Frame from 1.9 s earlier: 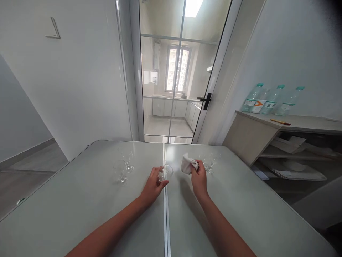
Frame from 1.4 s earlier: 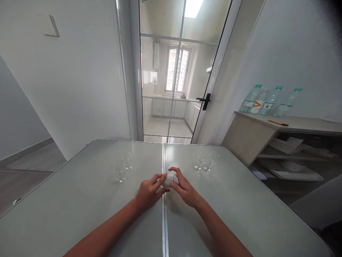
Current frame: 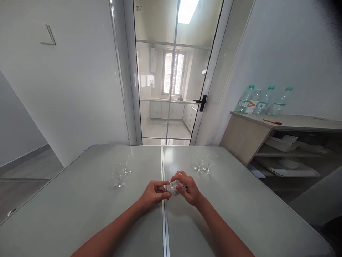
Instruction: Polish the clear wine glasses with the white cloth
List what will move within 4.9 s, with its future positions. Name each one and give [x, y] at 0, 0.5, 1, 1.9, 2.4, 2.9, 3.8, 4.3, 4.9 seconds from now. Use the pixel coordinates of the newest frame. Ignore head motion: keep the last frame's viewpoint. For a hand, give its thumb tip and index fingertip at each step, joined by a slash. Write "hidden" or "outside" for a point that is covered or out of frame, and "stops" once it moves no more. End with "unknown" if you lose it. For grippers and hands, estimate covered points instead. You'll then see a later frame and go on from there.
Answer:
white cloth: [175, 187] [172, 184] [173, 186] [171, 184] [173, 188] [172, 183] [173, 187] [174, 183] [166, 176]
left hand: [171, 194]/[172, 183] [161, 181]/[169, 182] [162, 180]/[170, 186] [162, 185]/[168, 187] [163, 181]/[165, 193] [162, 181]/[166, 189] [164, 182]/[164, 193] [162, 180]/[166, 190] [166, 180]/[168, 189]
right hand: [177, 186]/[172, 184] [176, 178]/[171, 178] [175, 174]/[171, 181] [176, 173]/[170, 177] [174, 181]/[169, 181] [175, 173]/[172, 171] [176, 177]/[171, 177] [178, 171]/[173, 174] [181, 167]/[173, 168]

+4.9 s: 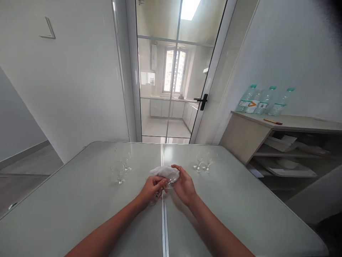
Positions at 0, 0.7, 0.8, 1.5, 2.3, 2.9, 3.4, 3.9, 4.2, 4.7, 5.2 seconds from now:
white cloth: [167, 173] [167, 174] [173, 183] [167, 169] [170, 171] [175, 184] [168, 178] [165, 187] [165, 178] [165, 191] [162, 183]
clear wine glass: [167, 181] [164, 182] [166, 185] [161, 177] [161, 170] [170, 187] [164, 174] [163, 172] [161, 175] [156, 176] [156, 175]
left hand: [166, 178]/[168, 187] [169, 186]/[165, 183] [170, 190]/[166, 185] [162, 175]/[160, 175] [157, 169]/[158, 172] [169, 192]/[170, 190] [161, 173]/[161, 167] [159, 173]/[163, 167] [158, 174]/[159, 167] [148, 167]/[157, 167] [158, 175]/[156, 167]
right hand: [182, 165]/[173, 166] [170, 187]/[163, 185] [172, 183]/[165, 182] [174, 182]/[158, 179] [173, 180]/[168, 168] [174, 181]/[169, 182] [171, 172]/[167, 170] [163, 181]/[161, 173] [166, 185]/[163, 171] [161, 186]/[163, 176] [162, 189]/[161, 172]

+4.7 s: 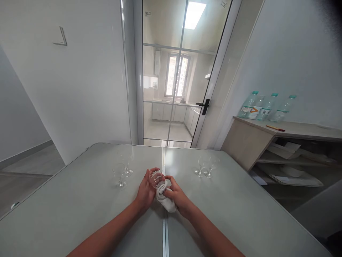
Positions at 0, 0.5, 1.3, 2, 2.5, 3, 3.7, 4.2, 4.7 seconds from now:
white cloth: [166, 196] [163, 187] [164, 195] [163, 193] [175, 184] [169, 196] [167, 196] [166, 198] [177, 197]
left hand: [149, 170]/[158, 170] [159, 179]/[157, 171] [157, 180]/[158, 171] [154, 177]/[155, 170] [152, 175]/[151, 167] [155, 178]/[152, 169] [155, 177]/[152, 168] [153, 176]/[151, 168] [152, 173]/[152, 167]
right hand: [162, 190]/[163, 180] [163, 194]/[162, 176] [162, 196]/[159, 182] [161, 196]/[159, 187] [175, 175]/[172, 175] [165, 186]/[166, 188] [164, 188]/[164, 188] [164, 191]/[164, 190] [175, 177]/[174, 188]

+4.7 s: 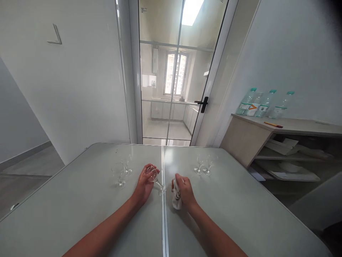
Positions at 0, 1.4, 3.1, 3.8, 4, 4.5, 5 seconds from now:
white cloth: [176, 195] [220, 196] [142, 193] [183, 178] [181, 171] [178, 172] [174, 173]
clear wine glass: [154, 178] [214, 177] [212, 171] stops
clear wine glass: [118, 175] hidden [123, 185] [164, 177] [164, 178] stops
left hand: [151, 172]/[151, 166] [157, 179]/[162, 175] unknown
right hand: [175, 176]/[174, 186] [212, 177]/[213, 179] [128, 177]/[130, 176] [182, 166]/[179, 163] [185, 169]/[185, 164] unknown

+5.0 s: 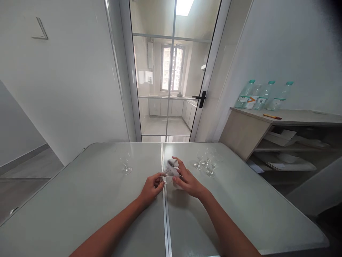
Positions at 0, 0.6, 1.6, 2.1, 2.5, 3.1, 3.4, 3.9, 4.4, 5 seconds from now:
white cloth: [173, 170] [175, 178] [172, 179] [173, 177] [175, 181] [178, 172] [172, 186] [170, 174] [166, 170] [176, 189]
clear wine glass: [166, 176] [168, 182] [168, 182] [169, 183] [168, 182] [172, 187] [171, 185] [164, 174] [162, 176] [167, 181]
left hand: [165, 183]/[167, 181] [168, 183]/[168, 189] [167, 188]/[169, 183] [164, 180]/[167, 188] [169, 187]/[169, 188] [171, 190]/[168, 182] [169, 191]/[166, 179] [160, 173]/[154, 174] [162, 175]/[160, 175] [168, 187]/[158, 182]
right hand: [174, 177]/[172, 162] [177, 175]/[169, 166] [176, 168]/[165, 174] [175, 179]/[168, 177] [178, 166]/[169, 169] [184, 164]/[179, 156] [179, 166]/[165, 170] [180, 168]/[174, 158] [163, 187]/[155, 177] [180, 164]/[168, 169]

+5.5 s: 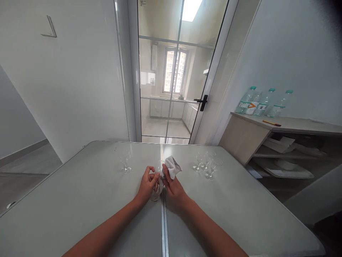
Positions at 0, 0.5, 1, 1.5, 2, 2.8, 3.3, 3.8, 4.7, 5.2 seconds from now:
white cloth: [170, 170] [168, 186] [168, 183] [161, 187] [162, 191] [162, 185] [159, 197] [167, 191] [165, 186] [165, 188]
clear wine glass: [159, 183] [164, 182] [165, 173] [164, 172] [160, 172] [158, 173] stops
left hand: [160, 173]/[155, 174] [166, 182]/[161, 183] [167, 183]/[161, 183] [165, 180]/[160, 180] [160, 175]/[159, 173] [157, 171]/[156, 165] [154, 170]/[158, 166] [152, 169]/[159, 167] [157, 173]/[157, 165] [157, 175]/[158, 164]
right hand: [164, 180]/[164, 165] [169, 178]/[166, 169] [176, 168]/[169, 165] [169, 172]/[164, 171] [163, 179]/[160, 180] [165, 181]/[164, 179] [160, 188]/[160, 184] [165, 180]/[162, 184] [165, 181]/[165, 178] [167, 184]/[164, 179]

